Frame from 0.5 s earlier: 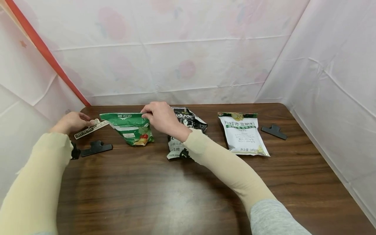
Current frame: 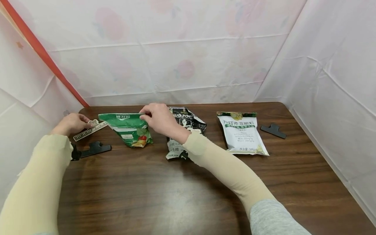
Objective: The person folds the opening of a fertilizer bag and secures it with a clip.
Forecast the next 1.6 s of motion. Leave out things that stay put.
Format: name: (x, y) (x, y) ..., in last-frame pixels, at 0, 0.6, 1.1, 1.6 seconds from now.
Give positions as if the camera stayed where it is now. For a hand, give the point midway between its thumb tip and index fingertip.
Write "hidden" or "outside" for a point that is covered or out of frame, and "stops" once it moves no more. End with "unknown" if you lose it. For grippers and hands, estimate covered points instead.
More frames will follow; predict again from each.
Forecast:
cream piano-pattern clip: (92, 129) (92, 120) (100, 107) (111, 104)
left hand: (83, 126) (85, 113) (92, 102) (102, 98)

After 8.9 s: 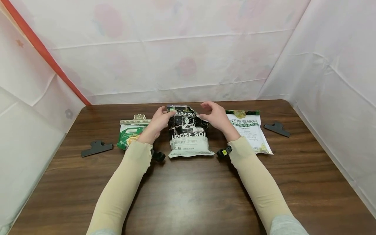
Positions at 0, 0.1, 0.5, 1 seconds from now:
right hand: (195, 110) (195, 113) (198, 117) (205, 116)

